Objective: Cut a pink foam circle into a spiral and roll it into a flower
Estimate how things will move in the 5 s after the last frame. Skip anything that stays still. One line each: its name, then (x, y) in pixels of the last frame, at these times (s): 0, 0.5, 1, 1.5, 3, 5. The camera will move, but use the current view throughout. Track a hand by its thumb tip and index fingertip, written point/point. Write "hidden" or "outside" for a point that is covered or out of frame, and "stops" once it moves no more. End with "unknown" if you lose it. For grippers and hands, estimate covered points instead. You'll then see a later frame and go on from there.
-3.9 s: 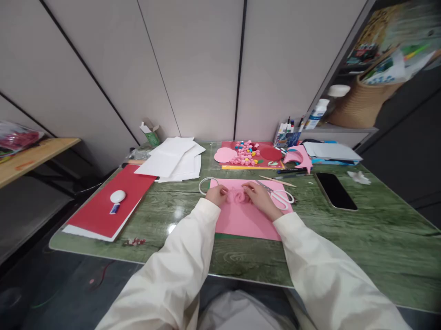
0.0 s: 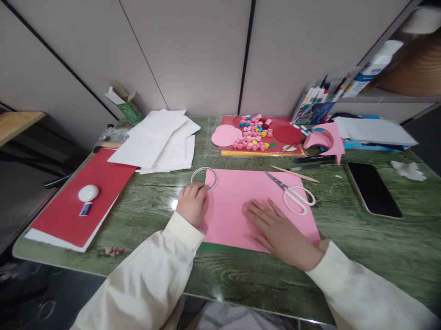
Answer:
thin roll of white tape: (204, 179) (230, 185) (235, 198) (237, 199) (237, 199) (211, 179)
left hand: (207, 196)/(210, 186) (231, 201)/(237, 192) (243, 213)/(249, 201) (246, 216)/(251, 204) (246, 218)/(252, 208) (242, 228)/(250, 222)
right hand: (251, 235)/(243, 211) (279, 200)/(270, 197) (259, 210)/(251, 202) (262, 208)/(256, 197) (257, 216)/(257, 215) unknown

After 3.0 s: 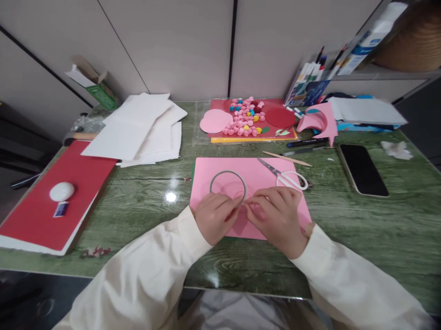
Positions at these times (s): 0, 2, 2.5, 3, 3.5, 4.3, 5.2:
pink foam spiral: (243, 207) (243, 207) (243, 207) (243, 207) (243, 207) (243, 198) (245, 198)
thin roll of white tape: (228, 189) (200, 170) stops
left hand: (237, 208)/(243, 197) (233, 218)/(242, 211) (232, 214)/(239, 202) (232, 213)/(239, 203) (232, 213)/(239, 203) (234, 215)/(241, 202) (238, 217)/(244, 200)

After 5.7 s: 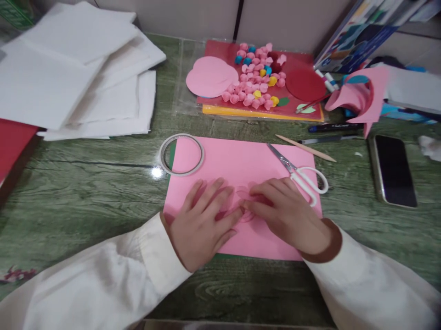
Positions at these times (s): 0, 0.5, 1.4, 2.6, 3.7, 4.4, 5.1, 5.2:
pink foam spiral: (245, 204) (243, 204) (244, 200) (249, 214) (253, 224) stops
left hand: (234, 230)/(245, 209) (235, 232)/(244, 211) (246, 184)/(245, 178) (239, 185)/(238, 180) (274, 217)/(262, 217) stops
right hand: (257, 206)/(245, 207) (255, 206)/(246, 207) (241, 237)/(242, 221) (268, 209)/(264, 208) (279, 225)/(272, 223) (271, 224)/(268, 221) (275, 222)/(269, 219) (272, 222)/(269, 217)

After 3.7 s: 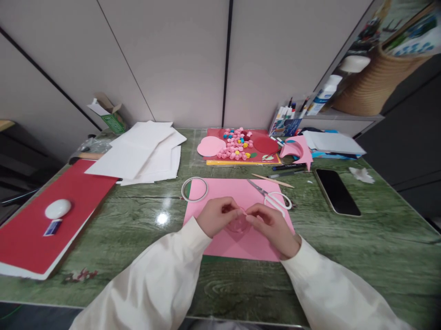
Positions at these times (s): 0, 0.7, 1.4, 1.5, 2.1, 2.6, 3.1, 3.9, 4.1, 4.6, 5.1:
right hand: (247, 216)/(247, 219) (245, 218)/(245, 218) (246, 216)/(245, 217) (246, 217)/(246, 216) (248, 213)/(244, 211) stops

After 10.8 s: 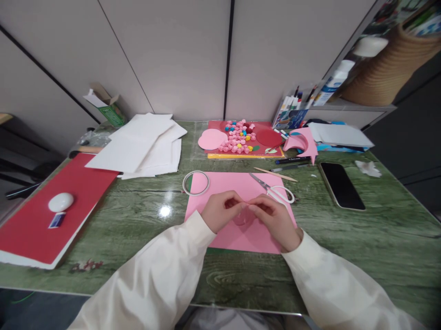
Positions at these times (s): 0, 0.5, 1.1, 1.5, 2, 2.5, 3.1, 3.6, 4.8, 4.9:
pink foam spiral: (242, 214) (243, 214) (243, 215) (242, 215) (241, 216) (241, 216) (241, 217) (242, 218) (241, 217) (236, 222)
left hand: (246, 204)/(245, 207) (245, 204)/(245, 207) (247, 205)/(246, 208) (247, 206)/(246, 209) (249, 208)/(247, 210) (247, 206)/(247, 206) (247, 207)/(248, 208) (248, 209)/(251, 209) (251, 212)/(254, 204) (252, 212)/(254, 204)
right hand: (250, 206)/(247, 206) (250, 206)/(247, 205) (249, 207)/(249, 208) (249, 208)/(250, 210) (249, 208)/(253, 212) (249, 207)/(253, 211) (249, 208)/(255, 212) (249, 209)/(255, 213) (253, 204)/(261, 209) (251, 206)/(261, 211)

